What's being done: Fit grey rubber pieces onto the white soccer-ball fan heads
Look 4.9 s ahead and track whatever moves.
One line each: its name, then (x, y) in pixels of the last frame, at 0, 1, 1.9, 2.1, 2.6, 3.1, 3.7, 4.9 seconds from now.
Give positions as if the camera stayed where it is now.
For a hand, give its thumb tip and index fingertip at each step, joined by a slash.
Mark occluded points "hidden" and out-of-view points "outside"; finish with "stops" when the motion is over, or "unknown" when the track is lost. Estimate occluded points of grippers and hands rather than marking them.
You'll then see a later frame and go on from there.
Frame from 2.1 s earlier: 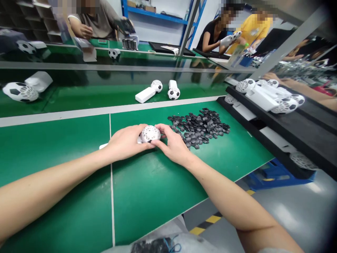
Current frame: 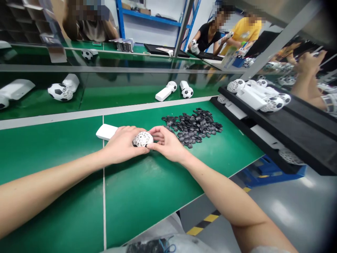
white soccer-ball fan: (133, 138) (136, 135) (136, 132) (136, 133) (131, 135) (137, 139) (141, 139) (60, 73)
left hand: (151, 149)/(148, 135) (139, 155)/(149, 136) (143, 152)/(147, 138) (141, 153)/(148, 135) (141, 157)/(142, 137) (133, 155)/(140, 138) (140, 152)/(141, 142) (78, 97)/(70, 89)
right hand: (146, 147)/(150, 134) (152, 140)/(150, 140) (142, 146)/(146, 144) (158, 128)/(156, 125) (169, 130)/(164, 126) (147, 145)/(145, 143) (142, 148)/(142, 147) (174, 129)/(175, 124)

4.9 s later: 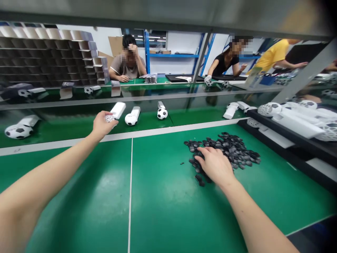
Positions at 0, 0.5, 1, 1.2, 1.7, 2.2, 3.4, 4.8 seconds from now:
white soccer-ball fan: (115, 112) (122, 121) stops
white soccer-ball fan: (133, 116) (140, 115) (153, 154) (159, 161) (166, 162) (167, 163) (162, 159) (161, 158)
dark grey rubber piece: hidden hidden hidden hidden (177, 165) (174, 167) (163, 164) (160, 165)
left hand: (118, 123)/(112, 117) (138, 126)/(141, 114) (150, 169)/(162, 153) (162, 176)/(168, 158) (175, 168)/(169, 147) (177, 171)/(174, 151) (159, 163)/(172, 151) (175, 174)/(173, 154)
right hand: (198, 156)/(199, 150) (200, 156)/(199, 154) (200, 155)/(197, 155) (196, 153)/(191, 149) (179, 165)/(178, 164) (176, 168)/(180, 158) (196, 164)/(192, 165) (171, 171)/(174, 157)

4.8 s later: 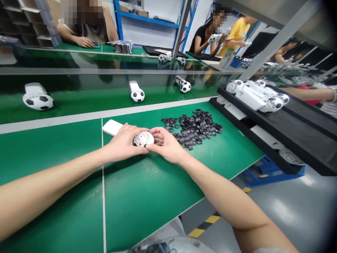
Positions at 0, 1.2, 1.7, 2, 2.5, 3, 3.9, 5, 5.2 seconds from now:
white soccer-ball fan: (134, 136) (139, 136) (141, 137) (140, 137) (139, 135) (138, 135) (140, 138) (144, 141) (144, 142)
dark grey rubber piece: hidden (156, 139) (149, 145) (143, 151) (144, 149) (144, 149) (143, 148) hidden hidden
left hand: (150, 150)/(149, 132) (142, 156)/(151, 136) (139, 155)/(151, 136) (143, 156)/(152, 136) (146, 154)/(151, 136) (145, 153)/(151, 135) (146, 154)/(149, 140) (144, 156)/(144, 142) (143, 155)/(144, 144)
right hand: (145, 148)/(149, 134) (159, 137)/(156, 134) (152, 146)/(149, 147) (149, 151)/(144, 153) (147, 149)/(147, 150) (145, 149)/(148, 148) (169, 126)/(170, 127) (145, 150)/(142, 153) (143, 150)/(144, 149)

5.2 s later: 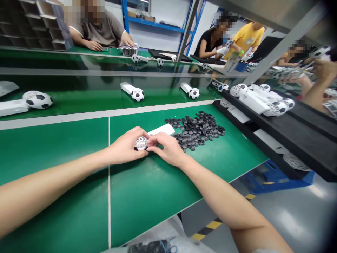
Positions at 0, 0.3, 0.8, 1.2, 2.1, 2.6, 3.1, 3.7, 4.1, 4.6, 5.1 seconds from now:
white soccer-ball fan: (150, 138) (150, 139) (125, 97) (98, 84) (117, 85) stops
white soccer-ball fan: (6, 88) (6, 88) (6, 88) (6, 88) (28, 88) (34, 96) (44, 109) (122, 136) (148, 138) (147, 138) (152, 137)
dark grey rubber piece: hidden hidden hidden hidden hidden hidden (169, 129) (164, 134) (154, 143) stops
left hand: (147, 152)/(148, 141) (146, 150)/(149, 142) (130, 115)/(127, 108) (114, 96)/(107, 92) (41, 98)/(33, 96) unknown
right hand: (148, 148)/(148, 146) (146, 148)/(151, 143) (168, 129)/(171, 125) (179, 133)/(177, 131) (178, 132)/(176, 133) (177, 134)/(173, 133) (170, 130)/(168, 128) (166, 134)/(164, 131) (157, 144)/(154, 145) (154, 146)/(157, 129) (159, 137)/(159, 129)

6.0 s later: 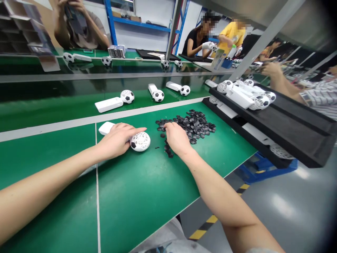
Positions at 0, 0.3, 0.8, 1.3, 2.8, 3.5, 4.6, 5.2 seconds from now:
dark grey rubber piece: hidden (150, 141) (144, 146) (140, 149) hidden hidden hidden hidden
dark grey rubber piece: hidden hidden hidden (159, 128) (146, 150) (142, 150) stops
left hand: (130, 139)/(146, 129) (133, 148)/(146, 130) (149, 151)/(144, 134) (143, 153)/(147, 135) (137, 158)/(148, 138) (144, 154)/(148, 141) (143, 154)/(148, 141) (139, 153)/(146, 140)
right hand: (167, 130)/(162, 129) (153, 140)/(151, 140) (146, 145)/(146, 139) (160, 130)/(159, 128) (147, 150)/(146, 150) (142, 151)/(147, 149) (141, 150)/(148, 148) (158, 129)/(156, 129)

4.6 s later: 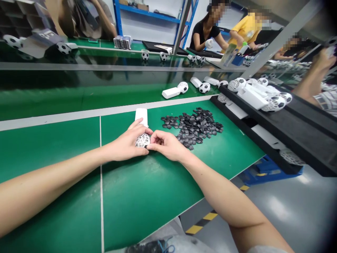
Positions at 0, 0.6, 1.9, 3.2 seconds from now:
white soccer-ball fan: (142, 132) (142, 132) (145, 142) (118, 89)
left hand: (148, 151)/(153, 138) (144, 150)/(151, 136) (142, 162)/(143, 139) (118, 100)/(110, 88)
right hand: (146, 147)/(153, 145) (163, 126)/(161, 126) (141, 155)/(136, 158) (159, 131)/(160, 127)

